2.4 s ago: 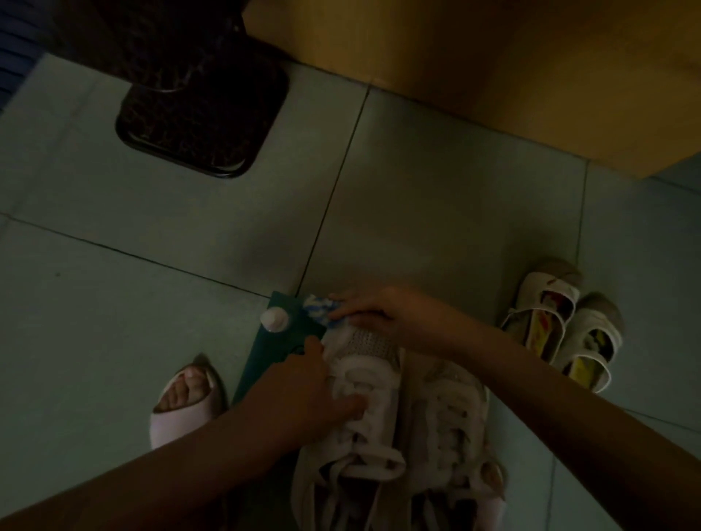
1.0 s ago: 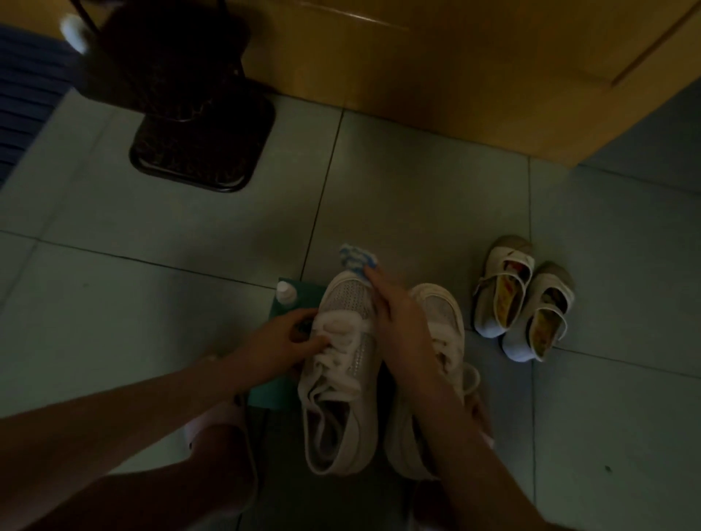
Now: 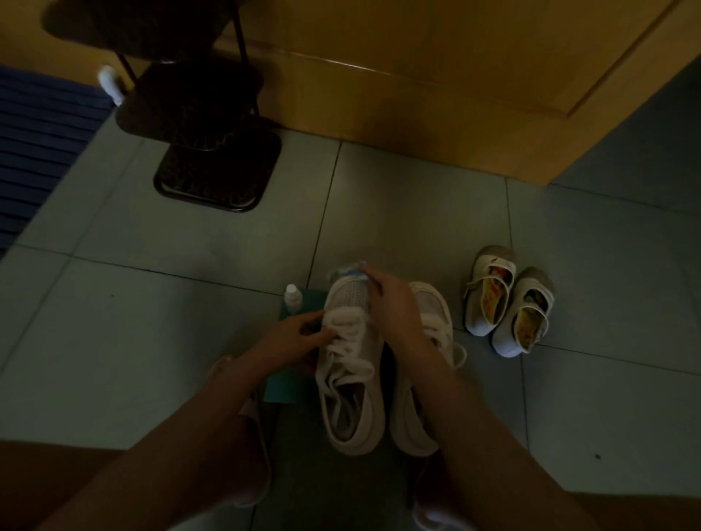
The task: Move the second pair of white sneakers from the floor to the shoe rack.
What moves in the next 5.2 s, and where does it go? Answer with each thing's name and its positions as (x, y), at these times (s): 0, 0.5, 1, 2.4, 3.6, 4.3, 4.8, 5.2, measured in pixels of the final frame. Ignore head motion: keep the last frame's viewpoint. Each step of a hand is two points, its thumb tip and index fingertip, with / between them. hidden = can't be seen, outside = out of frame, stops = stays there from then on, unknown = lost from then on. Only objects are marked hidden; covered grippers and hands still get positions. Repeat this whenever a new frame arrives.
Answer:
blue and white striped cloth: (353, 273) (405, 290) (355, 269) (347, 290) (349, 291) (379, 291) (351, 290) (326, 320)
left hand: (337, 327)/(330, 307) (354, 324)/(339, 318) (358, 252)/(353, 240) (339, 302)/(345, 291) (349, 296)/(344, 286) (383, 283)/(385, 277) (347, 293)/(345, 288) (328, 338)/(330, 334)
right hand: (368, 280)/(358, 264) (414, 289)/(405, 281) (370, 268)/(356, 256) (338, 335)/(376, 302) (343, 338)/(368, 306) stops

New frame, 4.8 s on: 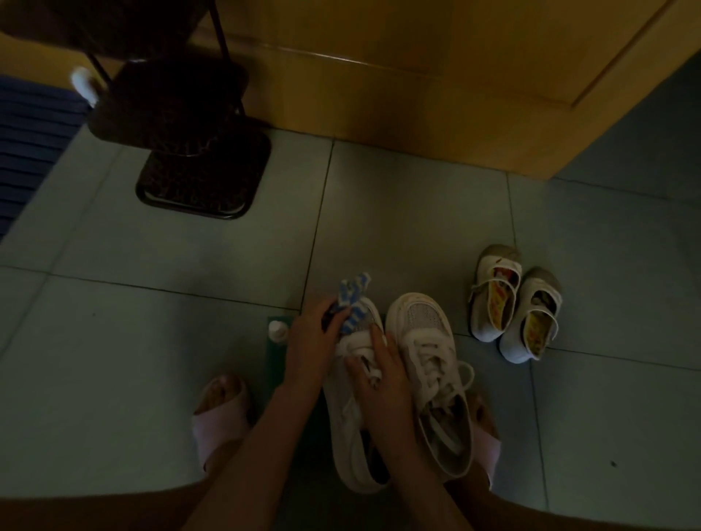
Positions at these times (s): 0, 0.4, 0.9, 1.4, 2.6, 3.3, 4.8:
blue and white striped cloth: (350, 303) (325, 339) (329, 396) (348, 455) (441, 404) (455, 395) (345, 328)
white lace-up mesh sneaker: (353, 399) (355, 395) (354, 398) (352, 396) (369, 424) (359, 391) (354, 400)
left hand: (347, 307)/(344, 302) (328, 357)/(330, 353) (334, 417)/(340, 415) (352, 480)/(351, 471) (393, 434)/(377, 390) (385, 389)/(334, 363) (345, 391)/(316, 362)
right hand: (348, 355)/(372, 321) (347, 354)/(371, 322) (350, 351)/(371, 318) (349, 349)/(370, 320) (454, 402)/(451, 374) (477, 382)/(463, 372) (347, 377)/(331, 341)

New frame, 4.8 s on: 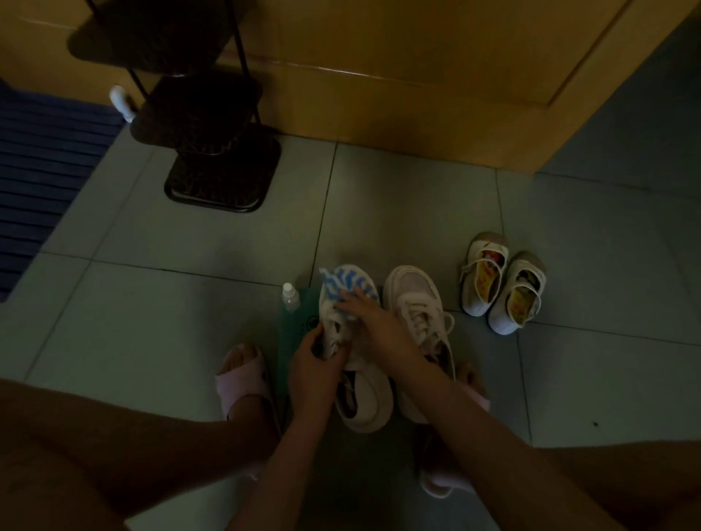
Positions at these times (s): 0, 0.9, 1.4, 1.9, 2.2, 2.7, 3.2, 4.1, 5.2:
blue and white striped cloth: (347, 289) (360, 283) (371, 375) (435, 315) (462, 256) (406, 262) (414, 267) (402, 270) (425, 267)
white lace-up mesh sneaker: (356, 350) (355, 349) (354, 347) (357, 356) (363, 351) (372, 330) stops
left hand: (347, 339)/(324, 319) (343, 342)/(322, 324) (345, 342)/(325, 324) (351, 339)/(328, 322) (366, 330)/(335, 307) (444, 311)/(400, 292) (416, 312)/(397, 299) (419, 312)/(401, 295) (419, 309)/(395, 289)
right hand: (349, 329)/(335, 300) (381, 297)/(368, 275) (381, 427)/(370, 380) (447, 311)/(434, 300) (468, 250)/(459, 247) (412, 264)/(404, 256) (430, 279)/(421, 264) (416, 273)/(405, 263) (433, 277)/(426, 264)

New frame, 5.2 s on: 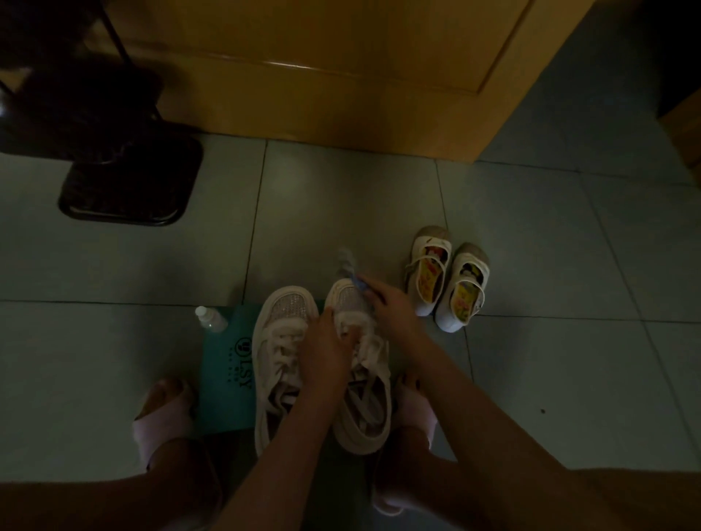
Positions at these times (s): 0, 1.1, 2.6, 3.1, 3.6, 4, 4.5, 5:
blue and white striped cloth: (356, 276) (298, 255) (367, 284) (361, 249) (365, 277) (347, 289) (352, 316) (380, 278)
white lace-up mesh sneaker: (361, 365) (353, 363) (374, 357) (368, 361) (367, 367) (370, 366) (371, 365) (365, 364)
left hand: (352, 323)/(327, 303) (295, 240)/(290, 238) (368, 311)/(372, 292) (361, 255)/(365, 241) (362, 286)/(366, 272) (348, 312)/(352, 290) (354, 339)/(358, 323) (372, 270)/(378, 266)
right hand: (365, 287)/(358, 272) (322, 337)/(373, 291) (384, 330)/(401, 303) (370, 341)/(392, 306) (363, 342)/(382, 306) (363, 340)/(384, 306) (374, 337)/(389, 306) (370, 336)/(392, 305)

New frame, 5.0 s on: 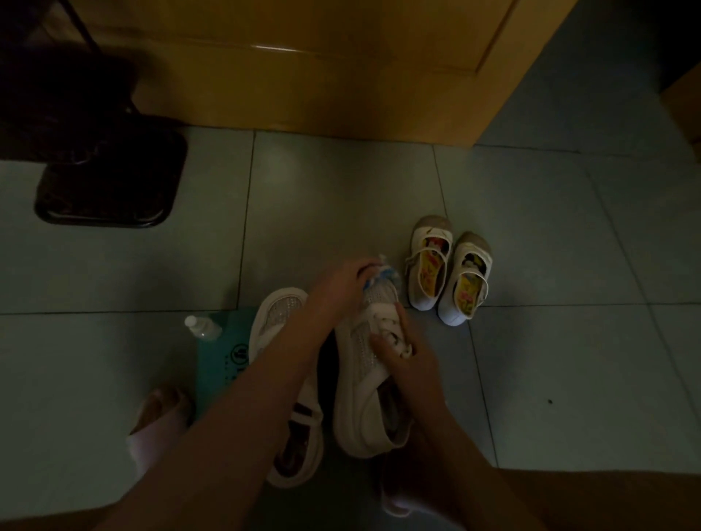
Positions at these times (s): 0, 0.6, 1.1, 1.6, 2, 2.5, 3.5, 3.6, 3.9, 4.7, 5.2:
blue and white striped cloth: (381, 276) (356, 301) (355, 355) (359, 411) (354, 434) (341, 485) (397, 312) (390, 311) (397, 328) (367, 469) (433, 447)
left hand: (373, 267)/(378, 262) (357, 329)/(362, 306) (356, 378)/(363, 356) (365, 447)/(373, 411) (364, 461)/(371, 441) (346, 453)/(347, 438) (386, 344)/(337, 305) (373, 341)/(336, 302) (363, 339)/(334, 299) (358, 340)/(333, 301) (381, 341)/(339, 302)
right hand: (374, 338)/(395, 304) (378, 334)/(398, 304) (373, 335)/(394, 302) (369, 333)/(391, 300) (366, 332)/(390, 301) (386, 330)/(384, 315) (403, 300)/(393, 296) (387, 305)/(378, 294) (386, 340)/(380, 319) (353, 469)/(374, 428) (429, 427)/(433, 408)

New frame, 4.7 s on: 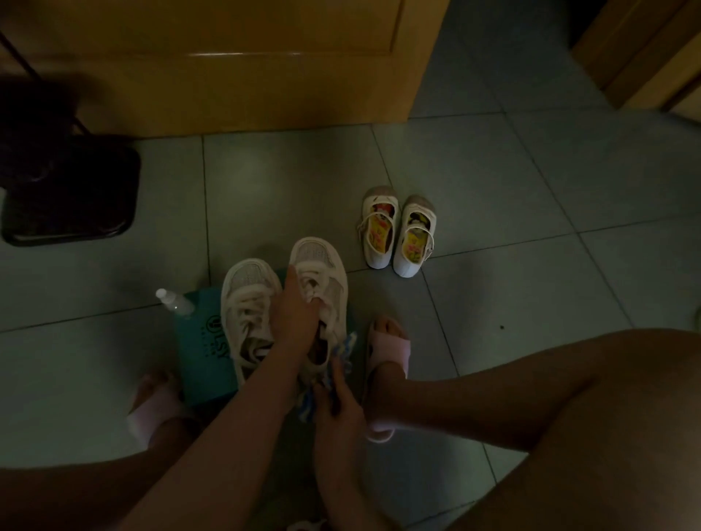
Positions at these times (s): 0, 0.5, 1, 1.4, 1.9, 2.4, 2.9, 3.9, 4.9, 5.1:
blue and white striped cloth: (326, 378) (371, 344) (298, 245) (306, 257) (265, 227) (184, 322) (200, 341) (194, 376) stops
white lace-up mesh sneaker: (251, 326) (251, 326) (251, 326) (251, 326) (251, 326) (251, 326) (251, 326) (243, 348) (251, 343) (249, 344)
left hand: (313, 289)/(287, 262) (332, 286)/(293, 262) (325, 286)/(311, 281) (314, 285)/(308, 286) (294, 267)/(288, 264) (180, 314)/(177, 309) (199, 354)/(197, 340) (250, 298)/(245, 301) (231, 307)/(229, 294) (232, 306)/(234, 295)
right hand: (319, 386)/(333, 353) (374, 340)/(376, 323) (314, 250)/(299, 243) (341, 268)/(326, 263) (282, 219)/(274, 209) (255, 260)/(244, 259) (260, 303)/(255, 294) (229, 253)/(225, 247) (251, 343)/(244, 333) (252, 308)/(252, 306)

